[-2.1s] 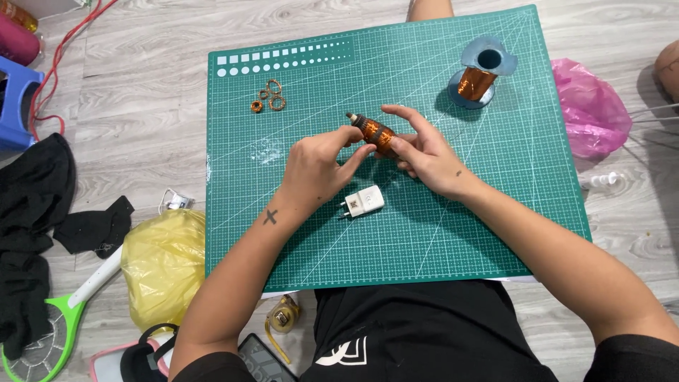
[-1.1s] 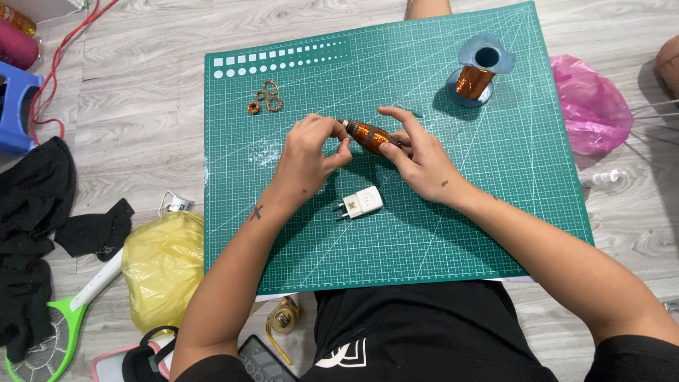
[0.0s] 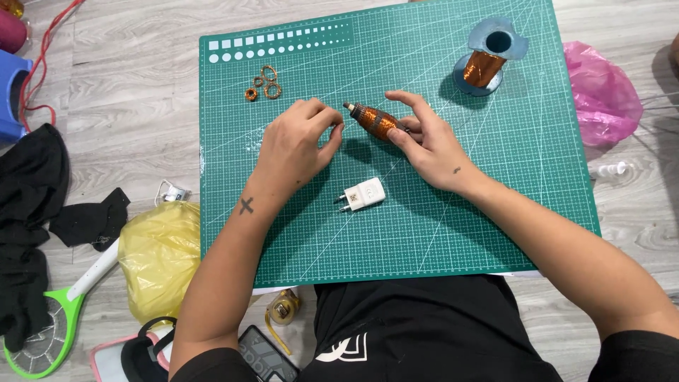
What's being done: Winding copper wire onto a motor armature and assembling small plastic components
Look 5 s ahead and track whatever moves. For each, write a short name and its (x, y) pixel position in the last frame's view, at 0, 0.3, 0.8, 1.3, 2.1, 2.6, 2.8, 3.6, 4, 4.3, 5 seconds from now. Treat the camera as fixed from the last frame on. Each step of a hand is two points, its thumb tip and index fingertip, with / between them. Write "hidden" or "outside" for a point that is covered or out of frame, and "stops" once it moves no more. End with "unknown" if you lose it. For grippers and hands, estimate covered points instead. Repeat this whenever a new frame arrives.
left hand: (337, 123)/(337, 124) (343, 130)/(343, 130) (345, 130)/(351, 131) (343, 126)/(348, 122) (353, 121)/(355, 123) (358, 123)/(359, 116) (359, 124)/(365, 114) (355, 129)/(360, 125) (344, 123)/(358, 102) (351, 129)/(332, 63) (388, 153)/(398, 123)
right hand: (396, 128)/(387, 91) (396, 128)/(387, 91) (394, 129)/(385, 91) (394, 130)/(385, 93) (395, 129)/(388, 91) (391, 133)/(387, 94) (391, 133)/(386, 96) (390, 140)/(383, 98) (389, 141)/(382, 100) (395, 138)/(396, 82) (420, 120)/(440, 71)

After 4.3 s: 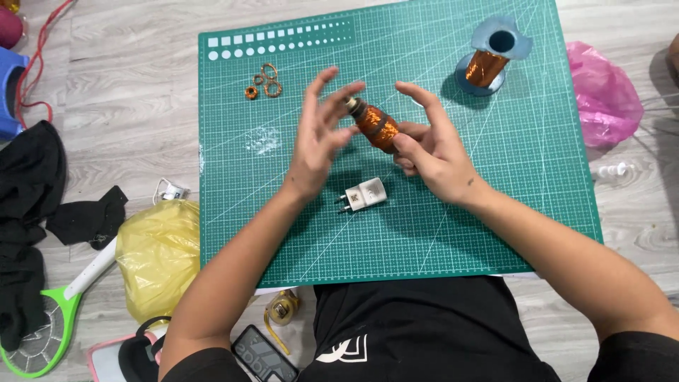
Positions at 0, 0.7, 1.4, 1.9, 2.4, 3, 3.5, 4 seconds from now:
copper-wound motor armature: (378, 127) (385, 138) (392, 143) stops
left hand: (352, 133)/(333, 65) (389, 156)/(399, 126) (390, 158)/(400, 115) (392, 162)/(396, 117) (391, 162)/(397, 120) (390, 160)/(396, 120) (392, 163)/(398, 120) (387, 162)/(397, 115)
right hand: (396, 141)/(397, 85) (421, 124)/(441, 75) (420, 125)/(426, 114) (421, 123)/(419, 113) (422, 124)/(412, 121) (414, 126)/(390, 123) (420, 126)/(420, 147) (440, 122)/(432, 118)

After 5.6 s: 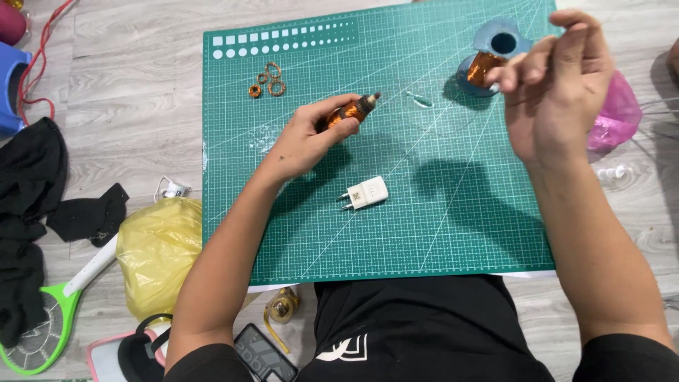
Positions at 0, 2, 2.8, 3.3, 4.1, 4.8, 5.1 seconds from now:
copper-wound motor armature: (345, 115) hidden (323, 92) (342, 117) (331, 47) outside outside
blue spool of copper wire: (489, 63) (489, 63) (489, 63) (467, 53) (210, 53) (222, 56) (222, 56)
left hand: (356, 123)/(360, 100) outside (328, 95)/(334, 75) (347, 127)/(347, 107) (341, 135)/(336, 133) outside outside
right hand: (589, 33)/(560, 19) outside (610, 165)/(619, 78) (457, 48)/(461, 16) (197, 51)/(205, 19) (370, 157)/(356, 104) (386, 74)/(368, 34)

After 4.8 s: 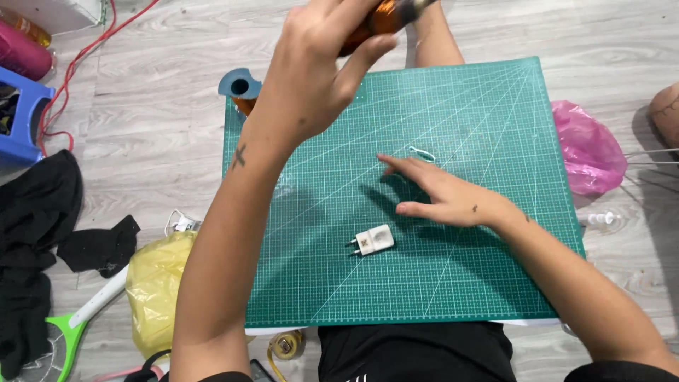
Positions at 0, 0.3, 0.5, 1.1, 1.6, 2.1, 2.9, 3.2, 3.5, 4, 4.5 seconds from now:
copper-wound motor armature: (377, 19) (490, 19) outside (504, 105) (506, 98) (501, 93) stops
thin strand of copper wire: hidden hidden hidden (433, 269) (430, 262) (458, 271) (459, 253) (409, 271) hidden hidden hidden
left hand: (394, 45)/outside (498, 40)/outside outside (498, 114)/(516, 101) (480, 113)/(519, 94) (441, 212)/(454, 232) (341, 290)/(338, 301) (243, 314)/(248, 313) (185, 312)/(194, 315) (333, 298)/(329, 312) (403, 256)/(400, 258)
right hand: (400, 204)/(383, 153) (418, 137)/(400, 100) (462, 166)/(441, 165) (398, 337)/(401, 335) (388, 344)/(409, 337) (422, 296)/(427, 298) (632, 159)/(619, 188) (636, 172)/(632, 191) (627, 199)/(616, 213) (576, 244)/(606, 293) (404, 265)/(377, 235)

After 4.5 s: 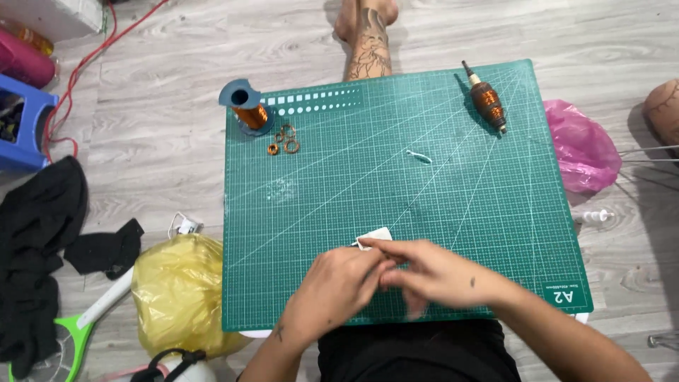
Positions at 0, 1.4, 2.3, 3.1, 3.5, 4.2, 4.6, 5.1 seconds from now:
white USB charger plug: (375, 238) (368, 238) (383, 200) (390, 199) (397, 208) (396, 202) (378, 176) (390, 200)
thin strand of copper wire: hidden hidden (397, 190) hidden hidden (388, 201) (373, 185) (372, 185)
left hand: (386, 268)/(383, 270) (363, 254)/(358, 229) (381, 192)/(389, 177) (381, 208)/(388, 184) (388, 219)/(391, 195) (388, 210)/(385, 191) (373, 189)/(366, 171) (383, 209)/(384, 193)
right hand: (388, 277)/(362, 246) (397, 228)/(392, 227) (408, 188)/(401, 184) (400, 192)/(396, 188) (403, 190)/(395, 192) (400, 197)/(389, 194) (391, 210)/(381, 206) (407, 194)/(395, 191)

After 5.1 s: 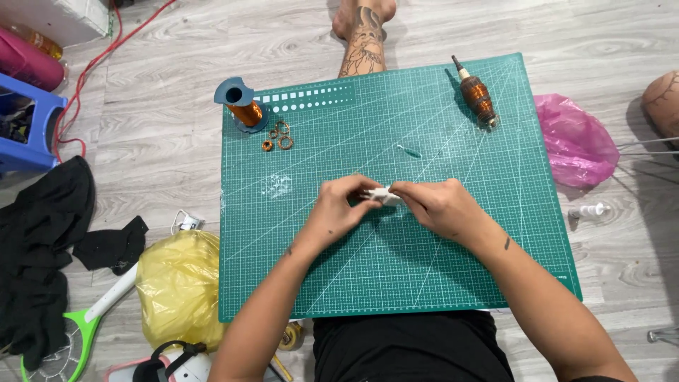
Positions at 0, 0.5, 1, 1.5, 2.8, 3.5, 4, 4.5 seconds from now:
white USB charger plug: (386, 196) (401, 210) (372, 172) (404, 209) (404, 217) (375, 180) (375, 179) (382, 177)
thin strand of copper wire: (369, 181) (368, 181) (367, 180) hidden hidden (369, 182) (386, 204) (373, 179)
left hand: (380, 205)/(380, 189) (389, 214)/(389, 200) (366, 184)/(358, 167) (391, 215)/(393, 201) (390, 219)/(391, 206) (368, 193)/(362, 177) (370, 187)/(361, 169) (375, 189)/(368, 171)
right hand: (403, 190)/(391, 187) (403, 190)/(387, 189) (390, 211)/(383, 213) (410, 175)/(401, 178) (405, 185)/(398, 187) (431, 308)/(420, 291) (478, 300)/(465, 294) (375, 202)/(375, 143)

